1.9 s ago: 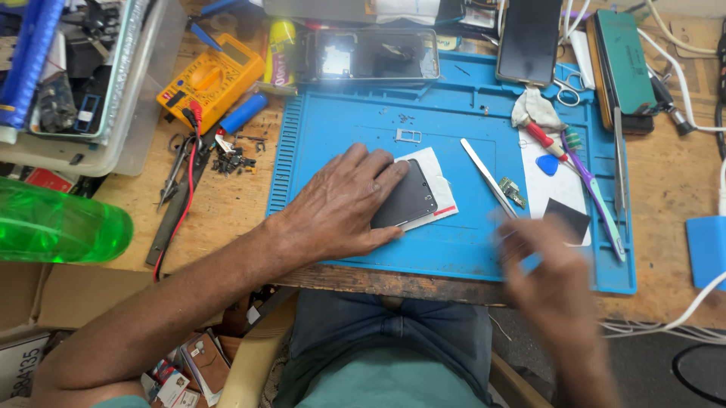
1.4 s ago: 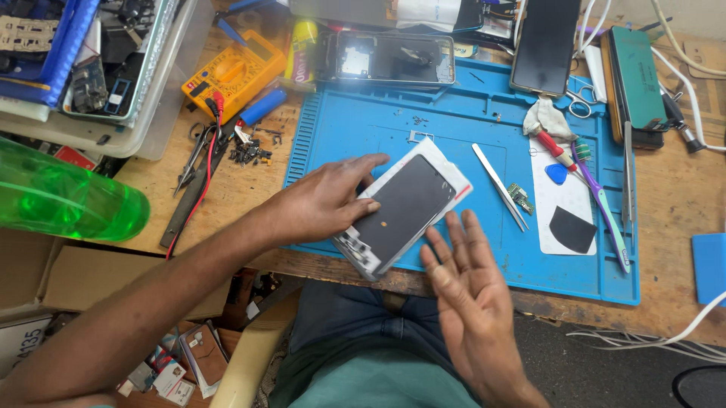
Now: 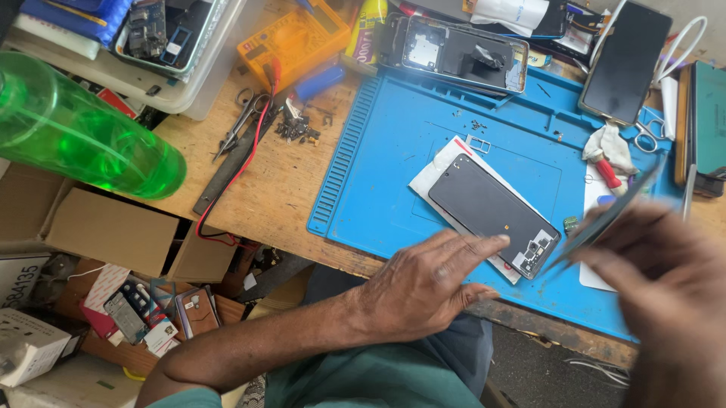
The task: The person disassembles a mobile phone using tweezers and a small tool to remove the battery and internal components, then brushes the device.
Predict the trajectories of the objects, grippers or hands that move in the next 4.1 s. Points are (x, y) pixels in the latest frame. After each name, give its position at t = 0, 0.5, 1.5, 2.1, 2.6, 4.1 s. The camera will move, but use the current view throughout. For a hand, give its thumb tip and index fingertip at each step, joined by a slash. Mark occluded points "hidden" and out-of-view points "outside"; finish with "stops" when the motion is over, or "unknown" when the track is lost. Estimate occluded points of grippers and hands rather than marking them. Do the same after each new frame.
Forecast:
black phone display panel: (492, 215) (483, 214) (473, 204) (472, 206) (473, 206) (482, 209)
silver metal tweezers: (601, 218) (562, 202) (506, 204) (501, 210) (501, 210) (510, 205)
left hand: (489, 300)/(501, 239) (462, 289)/(475, 236) (476, 310)/(474, 231) (476, 310)/(474, 231) (479, 312)/(475, 230) (428, 214)/(505, 136)
right hand: (582, 254)/(596, 216) (502, 200)/(503, 182) (466, 200)/(461, 188) (461, 203)/(456, 191) (461, 203)/(456, 190) (466, 196)/(463, 185)

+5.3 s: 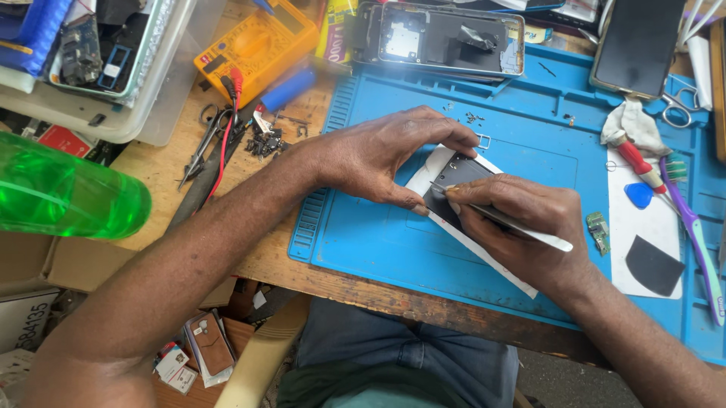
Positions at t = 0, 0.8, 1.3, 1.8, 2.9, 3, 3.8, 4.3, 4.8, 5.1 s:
black phone display panel: (476, 209) (476, 211) (474, 210) (490, 221) stops
silver metal tweezers: (510, 223) (515, 218) (509, 215) (516, 210) (528, 212) (515, 208) (506, 207) stops
left hand: (418, 220)/(473, 140) (417, 217)/(471, 140) (415, 216)/(470, 140) (416, 217)/(473, 150) (410, 208)/(470, 159) (411, 208)/(471, 159) (415, 213)/(476, 161) (414, 221)/(472, 160) stops
right hand: (459, 215)/(455, 202) (458, 210)/(455, 196) (455, 214)/(451, 200) (469, 223)/(464, 211) (473, 222)/(464, 210) (468, 220)/(460, 204) (457, 219)/(452, 203) stops

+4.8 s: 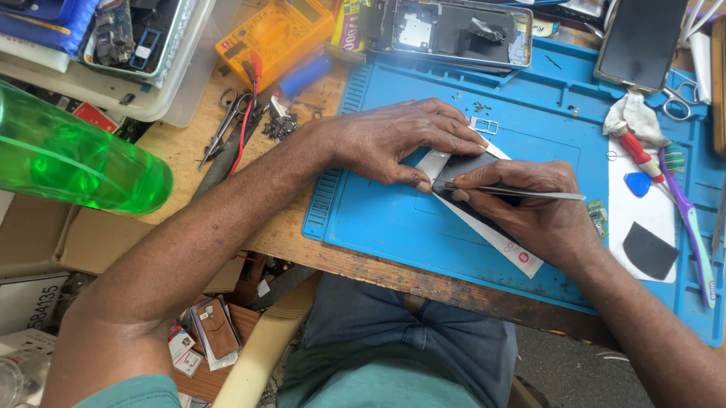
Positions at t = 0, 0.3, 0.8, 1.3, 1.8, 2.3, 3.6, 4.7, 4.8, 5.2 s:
silver metal tweezers: (513, 192) (515, 193) (516, 196) (523, 190) (518, 194) (519, 190) (571, 154) (522, 201) (518, 200) (512, 199)
left hand: (427, 206)/(483, 144) (425, 203)/(483, 143) (426, 205)/(483, 142) (428, 202)/(484, 140) (425, 204)/(484, 142) (427, 204)/(485, 144) (429, 196)/(429, 193) (420, 198)/(463, 126) (420, 200)/(468, 129) (422, 211)/(474, 130)
right hand: (469, 202)/(465, 192) (467, 205)/(465, 191) (470, 204)/(466, 189) (471, 198)/(467, 184) (467, 205)/(465, 191) (470, 207)/(466, 193) (524, 148)/(522, 137) (464, 199)/(459, 179) stops

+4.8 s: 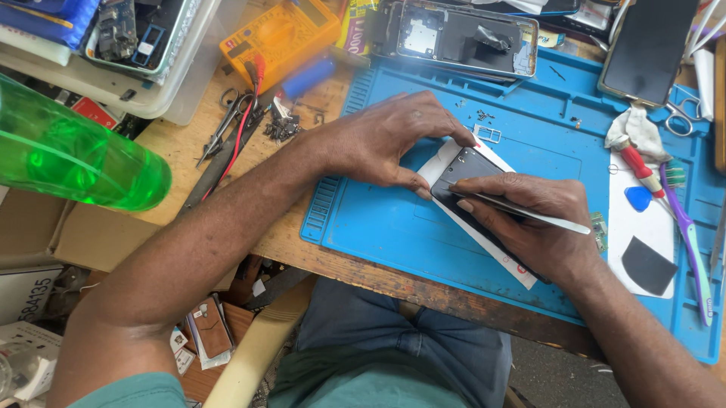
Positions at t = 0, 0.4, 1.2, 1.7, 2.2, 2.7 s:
silver metal tweezers: (522, 211) (516, 210) (509, 217) (512, 215) (510, 218) (507, 219)
left hand: (423, 208)/(473, 139) (424, 218)/(479, 139) (429, 222)/(480, 142) stops

